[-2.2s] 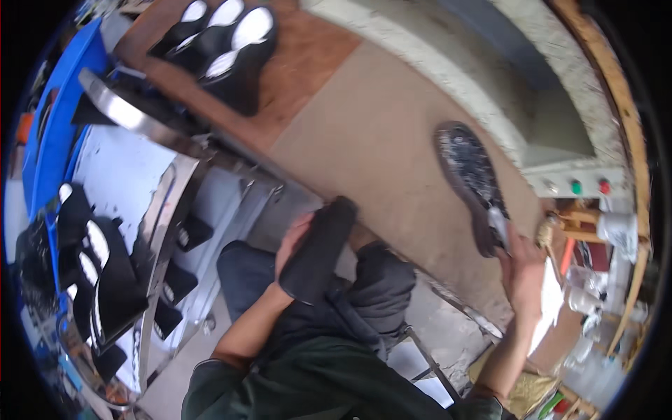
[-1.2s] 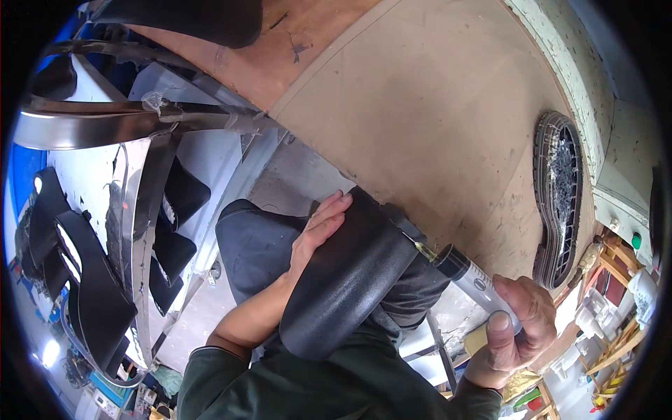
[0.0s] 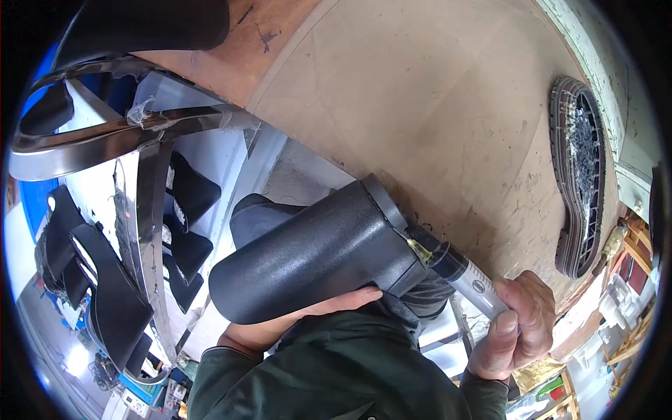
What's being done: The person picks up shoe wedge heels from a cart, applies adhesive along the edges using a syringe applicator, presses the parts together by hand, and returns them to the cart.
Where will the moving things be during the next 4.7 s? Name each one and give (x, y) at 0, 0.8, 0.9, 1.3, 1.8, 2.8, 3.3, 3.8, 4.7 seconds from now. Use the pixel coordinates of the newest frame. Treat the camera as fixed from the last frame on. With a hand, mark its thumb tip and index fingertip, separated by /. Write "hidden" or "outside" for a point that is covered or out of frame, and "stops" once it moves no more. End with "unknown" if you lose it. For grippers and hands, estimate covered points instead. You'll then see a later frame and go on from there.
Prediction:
black wedge heel: (320, 252) (314, 244) (312, 242) (317, 240) (345, 253) (383, 275) (394, 315) (385, 394) (393, 213)
glue syringe: (469, 281) (472, 291) (472, 295) (472, 313) (479, 340) (479, 362) (502, 336) (514, 379) (587, 298)
left hand: (366, 296)/(366, 244) (356, 305)/(360, 248) (357, 305)/(359, 248) (354, 303)/(351, 239) (348, 302)/(358, 237) (331, 287)/(371, 235) (325, 308)/(391, 280) (373, 388)/(385, 338) (393, 247)/(348, 189)
right hand: (495, 322)/(504, 281) (497, 318)/(500, 287) (494, 318)/(498, 288) (495, 336)/(501, 308) (497, 361)/(504, 336) (496, 383)/(495, 358) (495, 369)/(511, 339) (396, 382)/(459, 415) (580, 307)/(596, 286)

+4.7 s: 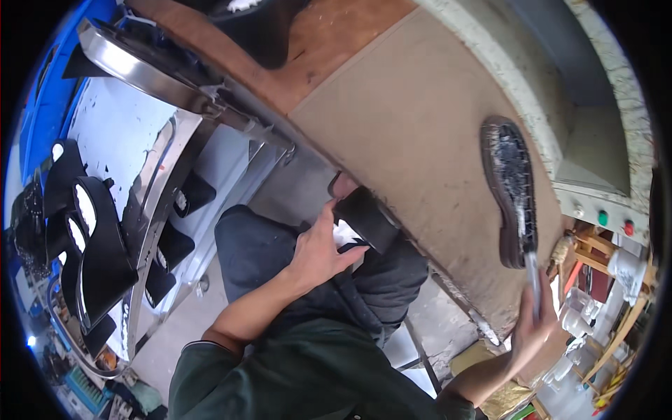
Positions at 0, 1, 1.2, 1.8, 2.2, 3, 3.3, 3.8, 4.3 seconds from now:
black wedge heel: (362, 220) (359, 240) (358, 243) (335, 238) (326, 241) (332, 256) (330, 259) (335, 270) (334, 271)
glue syringe: (533, 281) (427, 255) (432, 259) (433, 278) (434, 289) (434, 316) (436, 326) (439, 341) (439, 345)
left hand: (361, 249)/(330, 199) (353, 265)/(326, 205) (350, 276)/(331, 212) (348, 296)/(344, 242) (350, 306)/(347, 250) (349, 295)/(345, 242) (337, 286)/(335, 244) (321, 273)/(337, 242) (306, 260)/(333, 234)
right hand: (528, 289)/(540, 272) (446, 291)/(454, 265) (455, 293)/(460, 269) (455, 310)/(456, 282) (453, 324)/(455, 296) (452, 347)/(455, 320) (451, 356)/(454, 329) (450, 362)/(451, 342) (447, 362)/(446, 346)

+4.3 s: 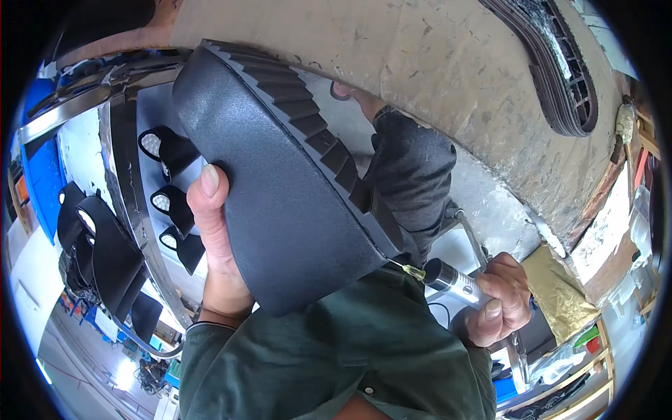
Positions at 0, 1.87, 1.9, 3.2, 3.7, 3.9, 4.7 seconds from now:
black wedge heel: (286, 178) (155, 352) (154, 360) (51, 170) stops
black wedge heel: (70, 205) (70, 205) (70, 205) (70, 205) (70, 205) (71, 215) (276, 176)
glue syringe: (457, 283) (591, 104) stops
left hand: (193, 180)/(248, 132) (213, 370)/(166, 298) (207, 375)/(162, 300) (46, 143)/(56, 143) (69, 176)/(67, 181) (62, 206)/(66, 206) (322, 249)/(262, 134)
right hand: (484, 303)/(482, 278) (304, 396)/(251, 331) (300, 408)/(237, 341) (328, 17)/outside (335, 12)/outside (323, 17)/outside (342, 170)/(355, 76)

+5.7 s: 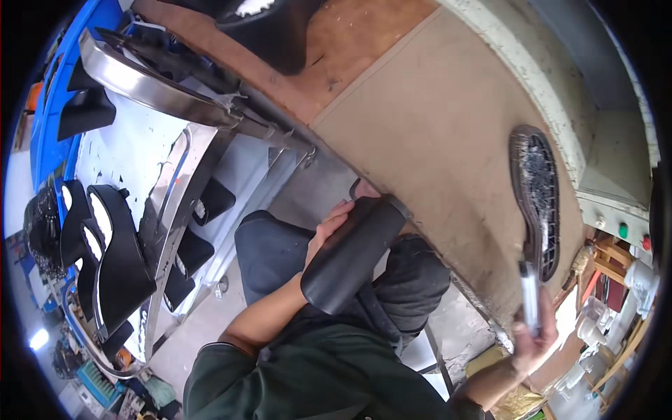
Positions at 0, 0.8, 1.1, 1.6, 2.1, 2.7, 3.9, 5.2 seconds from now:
black wedge heel: (354, 255) (339, 269) (328, 274) (311, 262) (308, 258) (314, 251) (387, 273) (391, 336)
glue syringe: (529, 294) (435, 248) (441, 259) (433, 267) (432, 276) (441, 300) (456, 347) (498, 334)
left hand: (373, 253)/(342, 213) (360, 254)/(334, 224) (357, 266)/(349, 228) (356, 288)/(351, 250) (353, 301)/(352, 260) (350, 304)/(350, 256) (342, 279)/(351, 242) (324, 288)/(381, 283)
right hand: (511, 323)/(542, 290) (454, 275)/(460, 248) (465, 282)/(466, 257) (458, 289)/(456, 267) (457, 294)/(456, 276) (463, 314)/(462, 297) (474, 362)/(474, 344) (428, 369)/(465, 346)

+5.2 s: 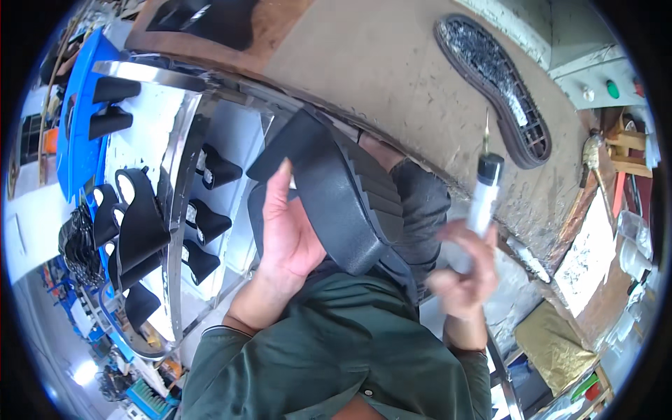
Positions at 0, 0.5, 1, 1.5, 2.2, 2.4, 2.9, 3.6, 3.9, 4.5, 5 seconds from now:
black wedge heel: (331, 189) (358, 209) (353, 153) (368, 157) (368, 160) (364, 165) (347, 162) (326, 153) (326, 153) (341, 160) (343, 169)
glue syringe: (484, 196) (423, 162) (521, 92) (442, 166) (423, 158) (423, 162) (432, 176) (434, 213) (435, 226) (444, 253) (449, 269)
left hand: (275, 163)/(328, 155) (351, 223)/(297, 176) (364, 184)/(324, 141) (369, 186)/(328, 140) (370, 192)/(325, 141) (364, 195)/(335, 142) (364, 210)/(347, 154) (343, 201)/(343, 157) (334, 195)/(334, 153) (304, 179)/(334, 156) (286, 162)/(322, 142)
right hand: (419, 272)/(453, 228) (362, 238)/(389, 199) (515, 98)/(528, 82) (446, 193)/(463, 163) (437, 163)/(452, 153) (444, 162)/(451, 156) (458, 180)/(457, 168) (460, 226)/(459, 204) (463, 240)/(461, 217) (473, 269)/(469, 245) (475, 282)/(471, 261)

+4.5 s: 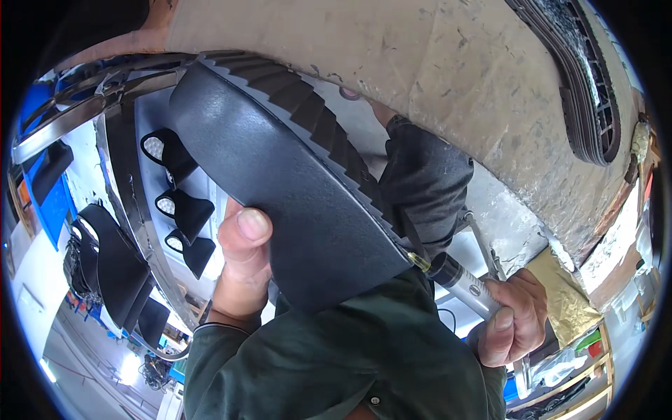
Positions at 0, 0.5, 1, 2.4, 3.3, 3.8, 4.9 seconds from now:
black wedge heel: (294, 181) (298, 202) (298, 210) (73, 184) (67, 194) stops
black wedge heel: (116, 262) (116, 262) (116, 262) (116, 262) (109, 256) (115, 311) (260, 124)
glue syringe: (463, 286) (468, 298) (485, 289) hidden (515, 17) (535, 50) (583, 48)
left hand: (242, 231)/(291, 151) (205, 218)/(263, 139) (190, 175)/(255, 115) (59, 171)/(71, 169) (125, 225)/(118, 217) (120, 156)/(99, 113) (330, 150)/(293, 100)
right hand: (496, 314)/(498, 278) (495, 320)/(496, 291) (514, 323)/(506, 283) (563, 102)/(556, 40) (531, 61)/(527, 34) (522, 69)/(541, 41) (580, 59)/(588, 36)

